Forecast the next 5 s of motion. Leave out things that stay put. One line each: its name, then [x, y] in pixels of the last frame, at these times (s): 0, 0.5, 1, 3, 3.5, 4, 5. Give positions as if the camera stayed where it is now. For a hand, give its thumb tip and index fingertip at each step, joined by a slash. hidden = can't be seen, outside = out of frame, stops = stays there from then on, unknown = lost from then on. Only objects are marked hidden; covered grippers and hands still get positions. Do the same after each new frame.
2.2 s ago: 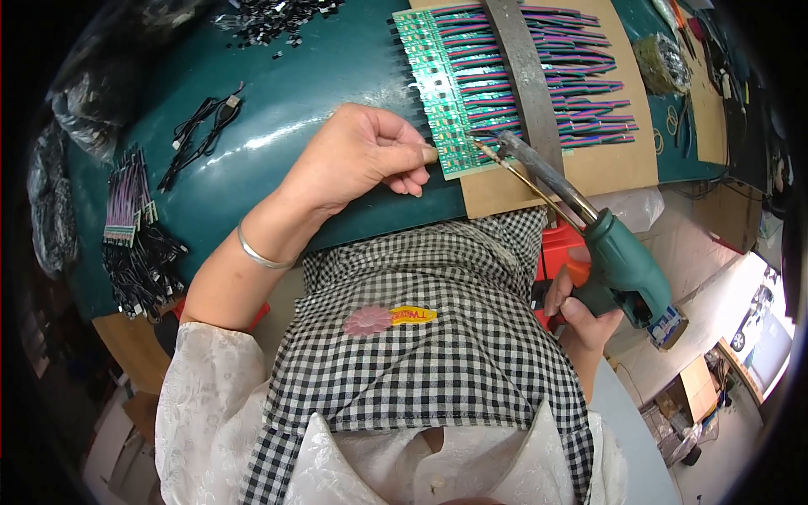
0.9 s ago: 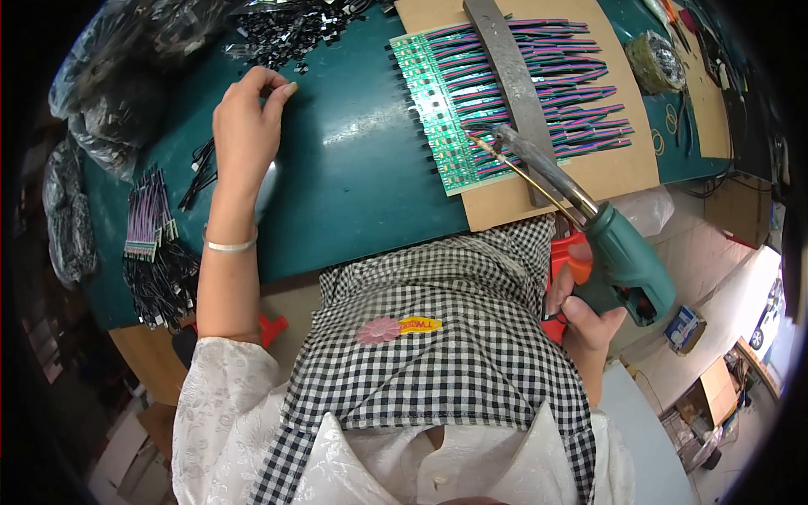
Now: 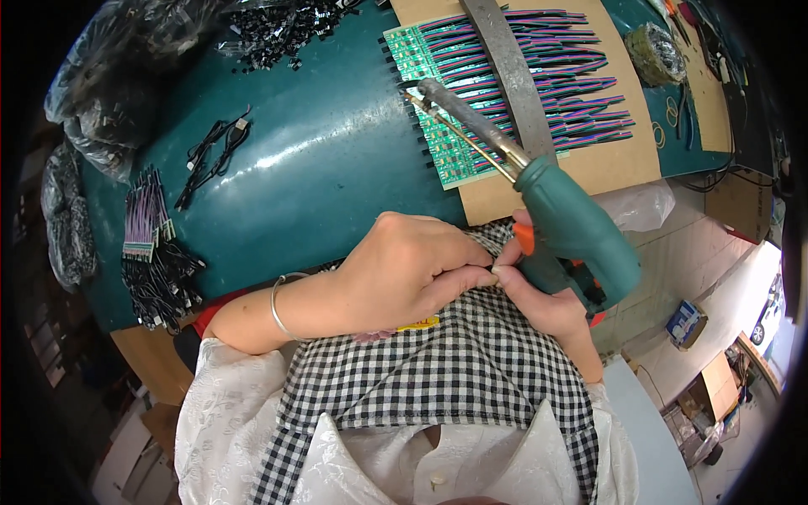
green soldering gun: [562, 212] [609, 235] [609, 265] [604, 263] [596, 266] [608, 260] [733, 176]
small black electronic component: [491, 269] [443, 186] [436, 178] [435, 175] [432, 173] [432, 170] [427, 150]
left hand: [484, 280]/[483, 264] [440, 185]/[439, 197] [437, 174]/[433, 188] [433, 174]/[431, 184] [433, 170]/[431, 181] [431, 168]/[430, 181] [411, 157]/[411, 170]
right hand: [500, 271]/[514, 211] [543, 284]/[569, 225] [558, 313]/[576, 258] [552, 313]/[566, 269] [550, 310]/[570, 277] [560, 317]/[571, 264] [702, 182]/[701, 146]

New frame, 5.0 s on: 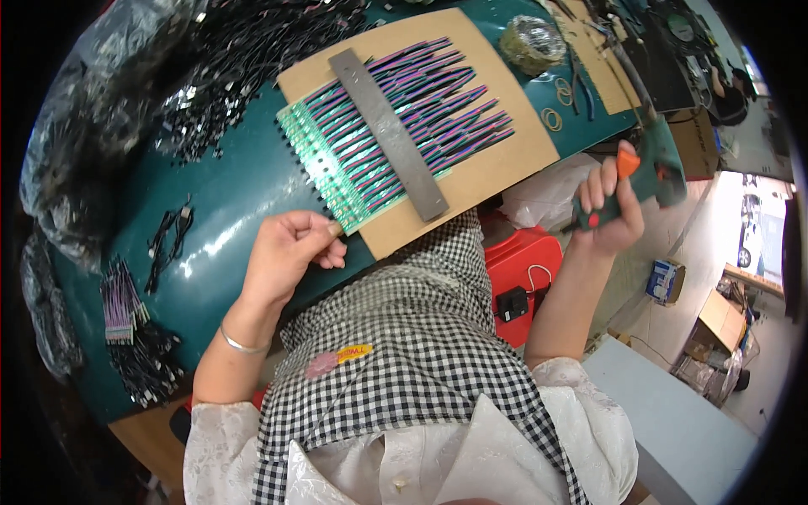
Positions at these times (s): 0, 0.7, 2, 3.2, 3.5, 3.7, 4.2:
green soldering gun: [656, 158] [638, 146] [472, 128] [437, 103] [490, 119] [512, 134] [479, 150]
small black electronic component: [340, 227] [347, 247] stops
coiled black USB cable: [178, 231] [178, 226] [272, 197] [310, 220] [264, 141] [268, 121] [280, 113]
left hand: [337, 223]/[340, 234] [190, 218]/[179, 209] [237, 187]/[235, 166] [359, 208]/[356, 201] [298, 143]/[298, 146] [297, 124]/[293, 125] [304, 121]/[300, 122]
right hand: [622, 175]/[618, 138] [600, 184]/[627, 154] [410, 232]/[424, 156] [393, 210]/[407, 140] [440, 214]/[456, 153] [481, 219]/[503, 149] [459, 237]/[471, 177]

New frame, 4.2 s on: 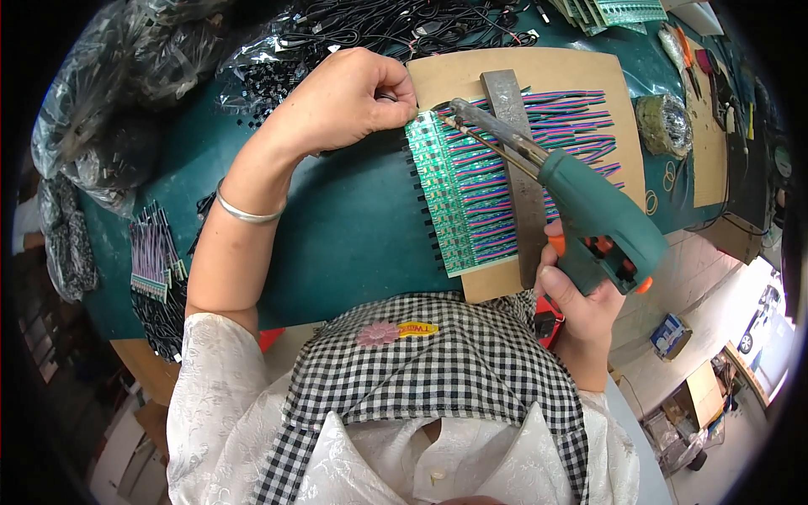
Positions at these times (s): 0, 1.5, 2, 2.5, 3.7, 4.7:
green soldering gun: [583, 199] [613, 189] [592, 193] [572, 187] [636, 196] [581, 158]
coiled black USB cable: [385, 93] [384, 96] [393, 107] [395, 111] [334, 134] [337, 135]
coiled black USB cable: [206, 206] [206, 206] [206, 206] [206, 206] [206, 206] [446, 232]
left hand: [409, 107]/[402, 105] [412, 104]/[398, 99] [415, 108]/[402, 102] [407, 110]/[401, 107] [329, 111]/[326, 106] [481, 233]/[476, 229]
right hand: [544, 274]/[569, 222] [569, 265]/[595, 206] [549, 274]/[580, 214] [535, 267]/[553, 229] [586, 269]/[605, 208] [510, 255]/[554, 184]

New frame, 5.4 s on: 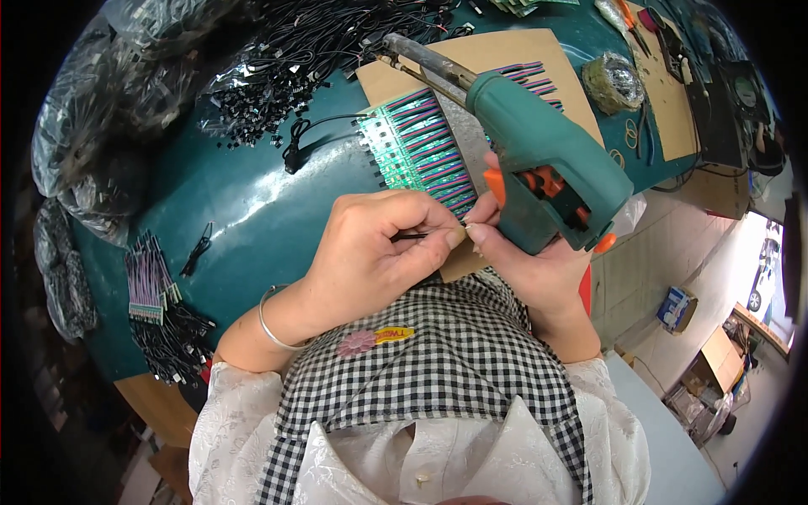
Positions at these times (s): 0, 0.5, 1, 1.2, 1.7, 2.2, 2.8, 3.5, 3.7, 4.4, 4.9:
green soldering gun: [526, 130] [524, 148] [541, 165] [527, 161] [514, 163] [545, 152] [556, 164] [531, 170] [523, 169] [566, 159] [587, 149]
coiled black USB cable: [412, 234] [349, 181] [351, 115] [352, 112] [349, 110] [351, 112] [350, 120] [355, 132] [356, 133] [325, 145] [303, 156]
left hand: [450, 233]/[448, 232] [392, 174]/[384, 176] [365, 116]/[357, 114] [362, 118]/[355, 117] [365, 118]/[353, 117] [365, 118]/[354, 117] [371, 120]/[359, 117] [372, 125]/[359, 127] [371, 126]/[358, 127] [366, 127]/[359, 126] [284, 158]/[280, 145]
right hand: [480, 233]/[507, 156] [477, 233]/[496, 196] [517, 247]/[536, 203] [509, 240]/[522, 202] [500, 239]/[512, 205] [521, 237]/[544, 179] [529, 246]/[555, 183] [512, 248]/[528, 205] [508, 248]/[521, 211] [538, 234]/[552, 177] [556, 234]/[563, 174]

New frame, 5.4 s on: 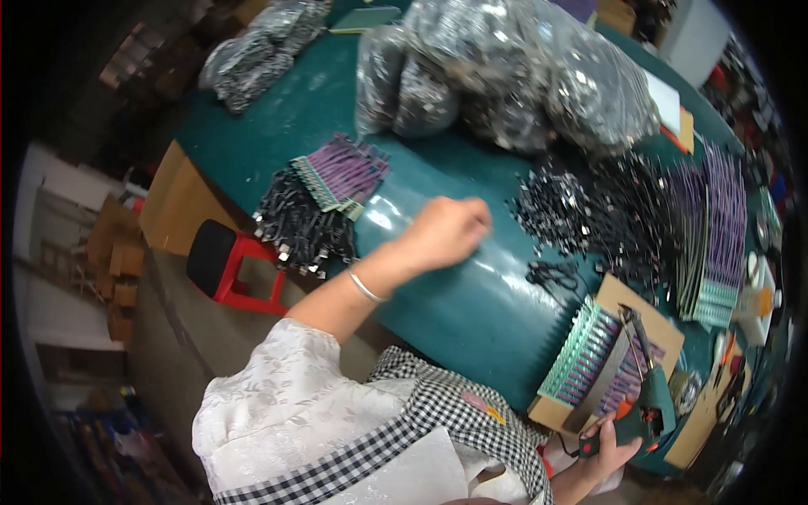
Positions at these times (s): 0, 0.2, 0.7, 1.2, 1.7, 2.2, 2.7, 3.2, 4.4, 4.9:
green soldering gun: [654, 389] [652, 374] [662, 372] [661, 380] [650, 377] [637, 390] [622, 404] [615, 400] [623, 409] [616, 405]
coiled black USB cable: hidden hidden hidden [571, 368] [549, 359] [539, 293] [552, 288] stops
left hand: [484, 230]/[484, 227] [563, 325]/[563, 321] [596, 395]/[593, 383] [593, 384]/[593, 384] [589, 382]/[588, 382] [571, 318]/[566, 314] [579, 304]/[575, 299] stops
right hand: [608, 420]/[633, 396] [599, 402]/[632, 379] [609, 388]/[641, 377] [604, 392]/[636, 375] [596, 394]/[628, 376] [585, 414]/[611, 394] [583, 432]/[608, 416] [577, 425]/[596, 414] [580, 436]/[609, 417] [572, 432]/[596, 418]

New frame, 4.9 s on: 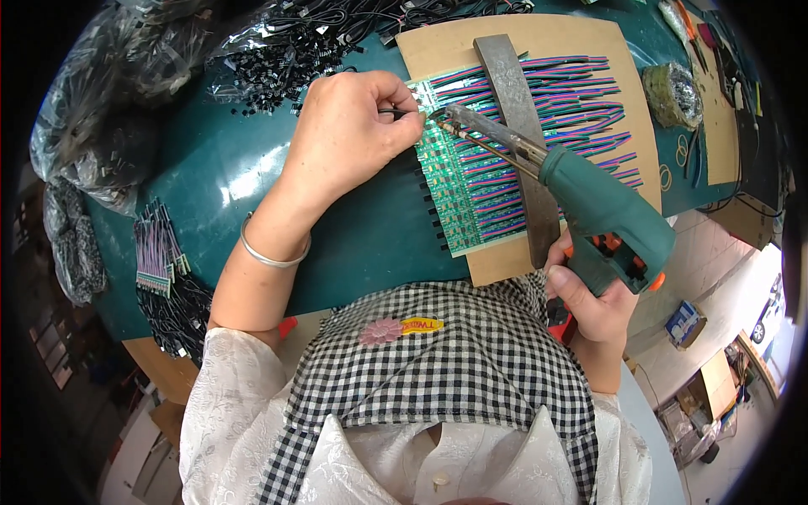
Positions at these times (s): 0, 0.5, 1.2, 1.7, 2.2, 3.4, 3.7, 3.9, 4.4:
green soldering gun: [590, 194] [611, 190] [630, 183] [589, 191] [618, 183] [731, 214] [732, 224] [737, 222] [731, 204]
coiled black USB cable: [390, 112] [390, 111] [389, 108] [392, 112] hidden [319, 142] stops
bunch of black USB cables: hidden hidden hidden hidden hidden outside outside outside [175, 172]
right hand: [550, 274]/[571, 233] [569, 275]/[597, 209] [589, 267]/[612, 200] [553, 273]/[575, 222] [583, 262]/[604, 200] [683, 231]/[703, 208] [685, 243]/[706, 219] [685, 244]/[707, 218] [679, 234]/[700, 201]

